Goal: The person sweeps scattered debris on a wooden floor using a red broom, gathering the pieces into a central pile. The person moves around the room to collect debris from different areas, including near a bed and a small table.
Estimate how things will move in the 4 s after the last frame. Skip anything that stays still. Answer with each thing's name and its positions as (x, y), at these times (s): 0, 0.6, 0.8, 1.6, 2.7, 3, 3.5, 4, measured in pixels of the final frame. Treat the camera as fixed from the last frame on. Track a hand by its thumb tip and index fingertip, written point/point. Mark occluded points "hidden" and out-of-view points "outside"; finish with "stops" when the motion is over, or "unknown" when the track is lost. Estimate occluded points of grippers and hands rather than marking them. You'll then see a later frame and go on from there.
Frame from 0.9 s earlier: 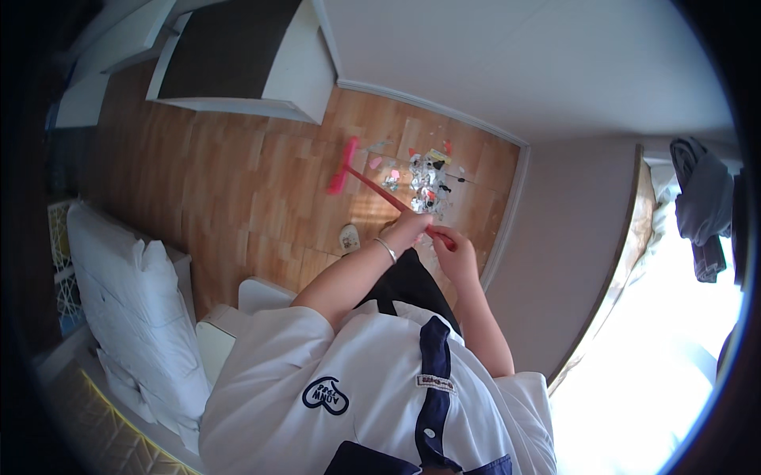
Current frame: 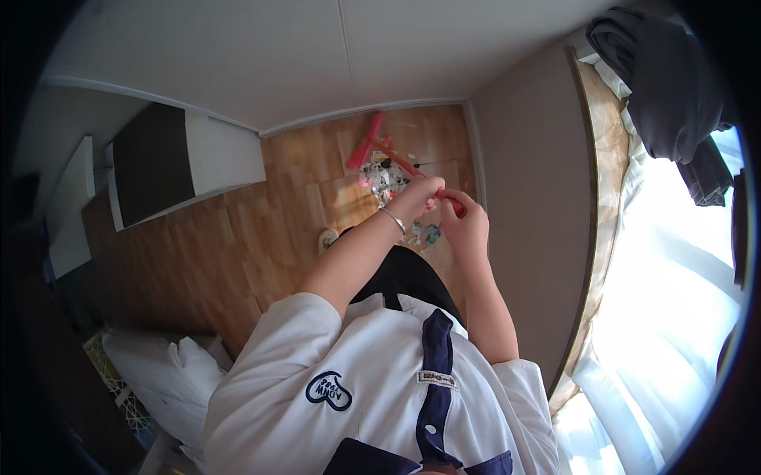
red broom: (397, 159) (360, 206) (376, 220) (427, 324) (473, 300) (485, 280) (476, 179) (499, 200)
pile of paper scraps and debris: (385, 180) (385, 180) (394, 190) (469, 243) (469, 243) (469, 243) (432, 154) (409, 143)
left hand: (439, 187)/(435, 191) (398, 240)/(394, 246) (395, 253)/(389, 257) (386, 381)/(391, 372) (447, 344)/(447, 337) (472, 296)/(470, 290) (475, 203)/(471, 200) (527, 252)/(520, 250)
right hand: (446, 203)/(445, 196) (395, 270)/(397, 258) (380, 284)/(384, 271) (405, 331)/(399, 332) (439, 293)/(435, 294) (460, 270)/(454, 268) (454, 184)/(446, 187) (495, 224)/(489, 226)

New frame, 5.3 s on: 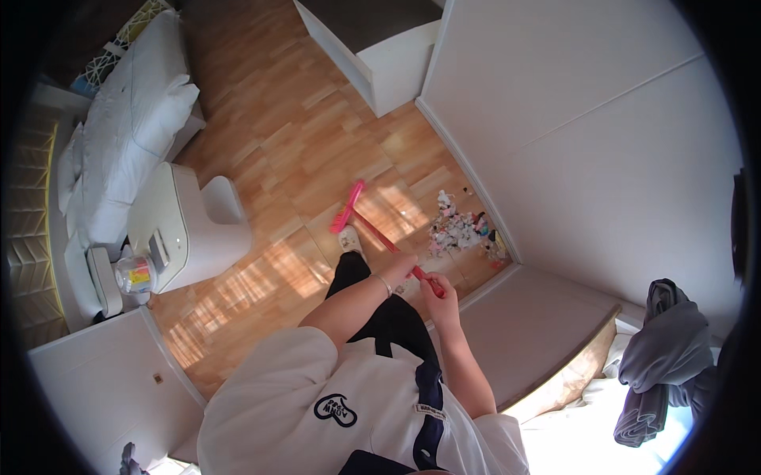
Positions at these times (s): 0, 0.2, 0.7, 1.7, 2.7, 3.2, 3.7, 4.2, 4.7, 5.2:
red broom: (378, 235) (419, 246) (454, 257) (480, 241) (397, 140) (295, 52) (286, 41) (215, 9) outside outside
left hand: (417, 257)/(417, 266) (456, 277)/(453, 285) (475, 288)/(473, 297) (500, 269)/(497, 277) (431, 168)/(429, 175) (337, 67)/(349, 74) (317, 43)/(323, 39) (232, 12)/(239, 8) outside outside
right hand: (424, 283)/(425, 276) (467, 300)/(466, 295) (498, 316)/(498, 313) (520, 295)/(519, 295) (431, 164)/(434, 156) (329, 70)/(331, 67) (308, 31)/(308, 31) (223, 8)/(225, 7) outside outside

